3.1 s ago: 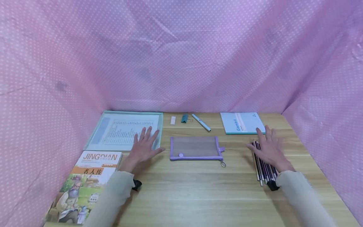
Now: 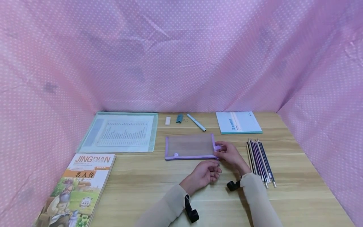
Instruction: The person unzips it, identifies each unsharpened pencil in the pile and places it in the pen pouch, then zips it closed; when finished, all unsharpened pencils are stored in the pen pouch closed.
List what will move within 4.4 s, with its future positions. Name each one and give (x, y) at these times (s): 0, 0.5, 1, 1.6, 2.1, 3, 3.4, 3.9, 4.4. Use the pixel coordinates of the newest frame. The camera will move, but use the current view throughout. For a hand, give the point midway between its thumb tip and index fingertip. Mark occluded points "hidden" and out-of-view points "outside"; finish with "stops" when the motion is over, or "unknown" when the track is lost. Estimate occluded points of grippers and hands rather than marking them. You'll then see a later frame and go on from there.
left hand: (218, 166) (214, 165) (208, 164) (182, 162) (158, 161) (171, 157) (182, 159) (186, 155) (188, 157)

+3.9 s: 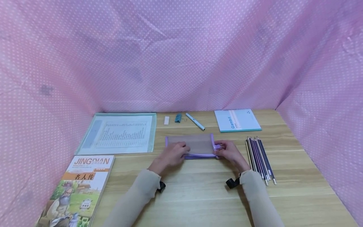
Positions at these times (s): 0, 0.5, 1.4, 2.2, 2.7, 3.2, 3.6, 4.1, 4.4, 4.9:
purple mesh pen pouch: (189, 146) (189, 147) (180, 152) (175, 157) stops
dark unsharpened pencil: (267, 161) (267, 161) (267, 161) (268, 161) (280, 162) (247, 161) (219, 160) (195, 158) (190, 158) (183, 159)
left hand: (185, 155) (187, 156) (184, 162) (184, 159) (185, 160) (184, 159) (184, 159) (186, 159) stops
right hand: (214, 149) (213, 147) (267, 149) (272, 156) (280, 159) unknown

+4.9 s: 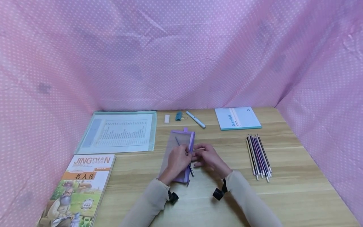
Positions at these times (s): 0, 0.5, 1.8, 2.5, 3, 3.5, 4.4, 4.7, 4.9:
dark unsharpened pencil: (185, 157) (184, 157) (170, 153) stops
dark striped sharpened pencil: hidden hidden (264, 154) (265, 154) (280, 153) stops
yellow unsharpened pencil: hidden hidden hidden hidden hidden (263, 156) (272, 156) (254, 154) (242, 152)
right hand: (193, 153) (191, 167) (255, 147) (273, 157) (282, 156) (274, 150) (272, 155) unknown

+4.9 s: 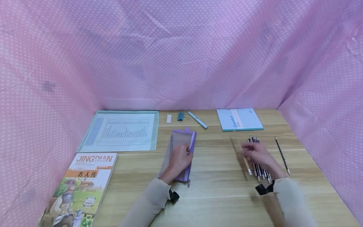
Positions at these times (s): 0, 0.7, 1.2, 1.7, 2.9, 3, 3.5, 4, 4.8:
yellow unsharpened pencil: (244, 153) (197, 157) hidden hidden hidden hidden hidden hidden hidden
dark striped sharpened pencil: hidden hidden hidden (263, 157) (265, 157) (265, 157) (274, 156) (280, 157) (281, 156)
right hand: (241, 152) (195, 154) (190, 153) (205, 152) (268, 158) (268, 158) (276, 158) (278, 155) (270, 158)

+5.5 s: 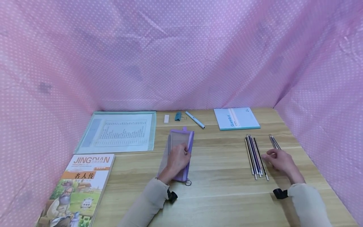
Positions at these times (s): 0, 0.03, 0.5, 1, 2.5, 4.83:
dark unsharpened pencil: (261, 159) (261, 159) (268, 158) hidden (187, 156) hidden
purple striped sharpened pencil: hidden hidden (256, 156) (256, 156) (256, 156) (275, 155)

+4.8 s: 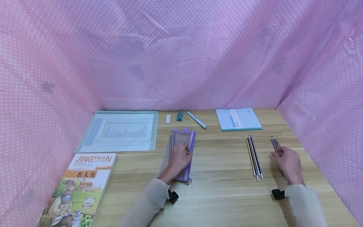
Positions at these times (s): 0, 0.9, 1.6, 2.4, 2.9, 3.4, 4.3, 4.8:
dark unsharpened pencil: (256, 158) (265, 158) (232, 155) (193, 156) (188, 156) hidden hidden hidden
yellow striped sharpened pencil: hidden (254, 155) (254, 155) (254, 155) (254, 155) (254, 155) (260, 156) (275, 155)
right hand: (273, 154) (265, 157) (229, 154) (189, 152) (189, 152) (222, 147) (265, 155) (259, 155)

